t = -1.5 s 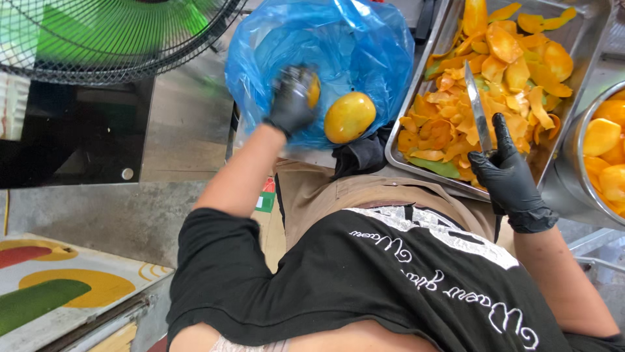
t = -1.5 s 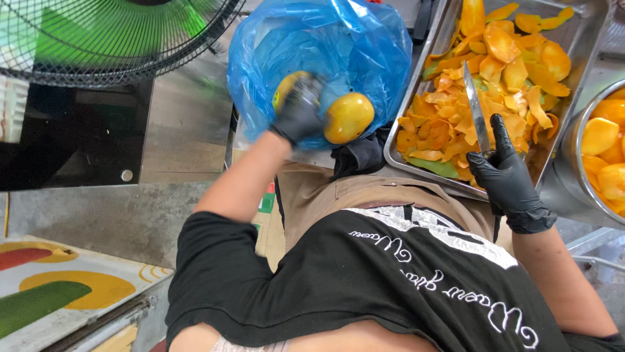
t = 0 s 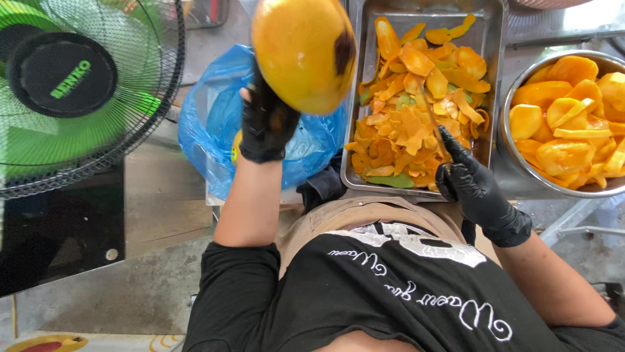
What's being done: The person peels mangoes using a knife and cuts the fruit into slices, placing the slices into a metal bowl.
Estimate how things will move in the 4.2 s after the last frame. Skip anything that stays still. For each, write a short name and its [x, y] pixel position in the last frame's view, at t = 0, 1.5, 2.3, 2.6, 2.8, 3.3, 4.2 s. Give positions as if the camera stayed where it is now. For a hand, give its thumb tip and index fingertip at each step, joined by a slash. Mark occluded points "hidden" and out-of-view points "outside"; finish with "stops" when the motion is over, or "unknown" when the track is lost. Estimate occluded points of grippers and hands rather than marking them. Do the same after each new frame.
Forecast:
large yellow mango: [304, 51] [337, 84] [359, 77] [356, 81] [348, 83] [343, 82] [358, 103]
kitchen knife with black handle: [436, 132] [395, 119] [395, 108] [394, 77] [401, 116] [401, 93] [433, 129]
left hand: [293, 99]/[307, 46] [339, 82]/[364, 62] [338, 93]/[359, 64] [342, 102]/[363, 71] [338, 111]/[343, 76] [343, 104]/[353, 66] [318, 92]/[357, 76]
right hand: [454, 170]/[442, 136] [405, 143]/[406, 106] [405, 143]/[423, 99] [404, 124]/[427, 73] [402, 140]/[403, 98] [399, 139]/[397, 103] [441, 126]/[433, 135]

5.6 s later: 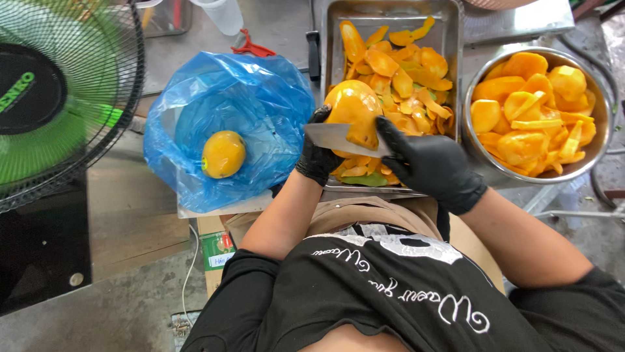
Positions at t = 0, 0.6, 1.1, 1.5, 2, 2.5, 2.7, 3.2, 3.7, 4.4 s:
large yellow mango: [353, 115] [353, 130] [355, 144] [346, 161] [342, 116] [348, 116] [342, 120] [341, 127] [341, 144] [337, 150]
kitchen knife with black handle: [366, 142] [370, 134] [363, 111] [394, 99] [380, 122] [353, 136] [366, 145] [352, 127] [356, 119] [352, 106]
left hand: [320, 111]/[344, 103] [326, 124]/[344, 116] [338, 128]/[357, 123] [332, 133]/[349, 135] [311, 109]/[344, 99] [318, 107]/[348, 96] [309, 113]/[337, 102] [308, 126]/[335, 111] [314, 133]/[335, 123] [318, 135]/[341, 129]
right hand: [384, 162]/[379, 119] [392, 159]/[386, 113] [391, 136]/[381, 101] [403, 98]/[403, 122] [396, 152]/[396, 117] [369, 157]/[372, 112] [382, 164]/[381, 120] [375, 154]/[373, 111] [385, 151]/[375, 109] [380, 132]/[370, 118]

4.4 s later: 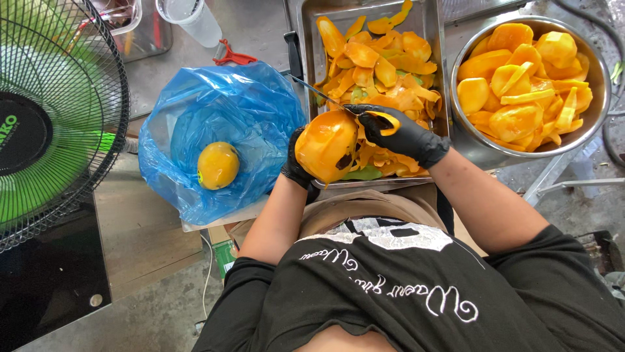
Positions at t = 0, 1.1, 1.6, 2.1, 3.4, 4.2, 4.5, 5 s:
large yellow mango: [327, 146] [315, 113] [310, 116] [314, 118] [322, 147] [334, 115] [326, 114] [326, 113]
kitchen knife with black handle: [332, 101] [348, 136] [338, 137] [340, 139] [329, 119] [373, 103] [361, 148] [332, 148]
left hand: [305, 133]/[328, 124] [283, 115]/[308, 89] [310, 119]/[311, 92] [280, 115]/[308, 91] [289, 130]/[312, 118] [297, 111]/[328, 97] [286, 112]/[320, 93] [283, 111]/[321, 85]
right hand: [363, 124]/[351, 111] [361, 152]/[362, 111] [355, 155]/[350, 110] [366, 159]/[356, 114] [360, 144]/[349, 107] [390, 111]/[376, 126] [374, 166]/[376, 122] [353, 164]/[355, 116]

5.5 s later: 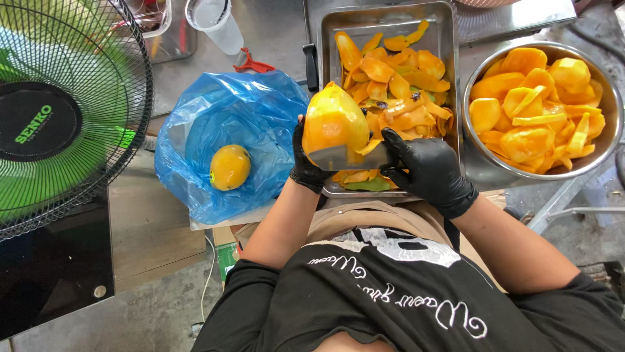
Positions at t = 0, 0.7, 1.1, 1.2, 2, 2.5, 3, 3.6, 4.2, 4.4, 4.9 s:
large yellow mango: [335, 124] [328, 122] [335, 122] [330, 124] [330, 141] [329, 139] [333, 150] [334, 161] [347, 123] stops
kitchen knife with black handle: [367, 156] [337, 153] [338, 149] [344, 152] [341, 139] [346, 141] [340, 126] [361, 115] [379, 106] [367, 90] [364, 147]
left hand: [299, 112]/[329, 93] [297, 105]/[327, 89] [299, 117]/[324, 102] [295, 121]/[319, 105] [305, 135]/[324, 119] [300, 129]/[318, 119] [310, 133]/[325, 126] [319, 134]/[335, 134] [315, 109]/[339, 103] [310, 111]/[340, 105] [323, 121]/[345, 112]
right hand: [381, 170]/[381, 124] [372, 171]/[362, 120] [369, 169]/[364, 120] [374, 173]/[367, 122] [371, 165]/[361, 124] [380, 169]/[370, 129] [369, 154]/[360, 115] [373, 135]/[356, 121] [387, 126]/[380, 101] [383, 132]/[379, 103] [388, 169]/[381, 126]

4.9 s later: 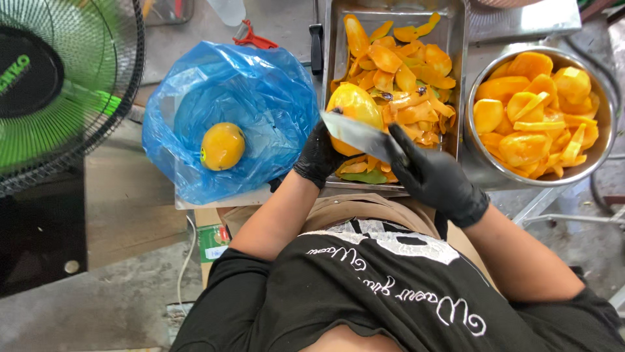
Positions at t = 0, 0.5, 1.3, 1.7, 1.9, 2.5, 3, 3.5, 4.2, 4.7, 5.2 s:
large yellow mango: [354, 117] [357, 117] [356, 117] [357, 122] [352, 123] [354, 134] [351, 143] [357, 146] [349, 144] [351, 107] [353, 109]
kitchen knife with black handle: [374, 143] [364, 149] [352, 134] [356, 140] [358, 134] [360, 122] [366, 110] [364, 101] [379, 81] [401, 73] [387, 143]
left hand: [331, 113]/[352, 105] [340, 112]/[358, 108] [329, 120]/[344, 115] [335, 124]/[350, 112] [334, 123]/[347, 112] [334, 132]/[352, 116] [334, 139]/[348, 119] [343, 131]/[359, 131] [335, 116]/[364, 115] [321, 94]/[360, 88] [322, 97]/[358, 91]
right hand: [395, 168]/[395, 123] [384, 166]/[381, 128] [380, 159]/[375, 121] [387, 168]/[381, 119] [391, 162]/[385, 117] [394, 153]/[386, 115] [399, 142]/[385, 104] [396, 121]/[381, 123] [397, 105]/[389, 81] [421, 110]/[392, 99] [404, 162]/[407, 122]

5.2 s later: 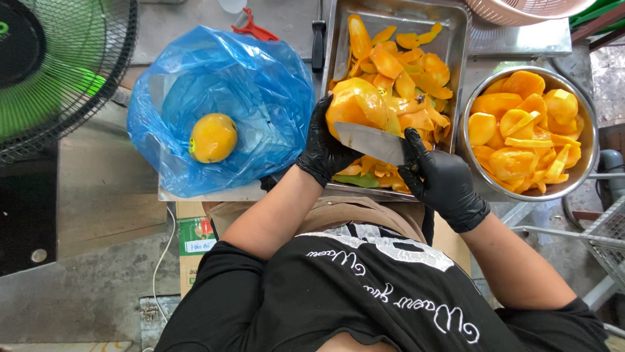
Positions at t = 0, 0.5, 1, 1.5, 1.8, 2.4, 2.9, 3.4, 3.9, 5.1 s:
large yellow mango: [356, 110] [359, 115] [362, 127] [354, 129] [356, 138] [358, 139] [355, 128] [352, 111] [350, 115] [357, 136]
kitchen knife with black handle: [388, 148] [377, 146] [367, 146] [383, 136] [382, 130] [369, 101] [399, 79] [380, 142] [368, 145] [387, 84]
left hand: [326, 95]/[363, 93] [336, 103]/[366, 102] [340, 123]/[360, 121] [339, 132]/[356, 117] [342, 139]/[357, 120] [342, 133]/[360, 128] [330, 111]/[361, 109] [316, 99]/[358, 94] [321, 105]/[355, 101] [335, 122]/[358, 120]
right hand: [403, 168]/[410, 129] [393, 164]/[399, 118] [393, 172]/[394, 122] [404, 165]/[407, 118] [405, 161]/[401, 120] [396, 131]/[383, 108] [408, 109]/[395, 88] [391, 164]/[399, 122] [388, 165]/[390, 118] [401, 117]/[394, 89]

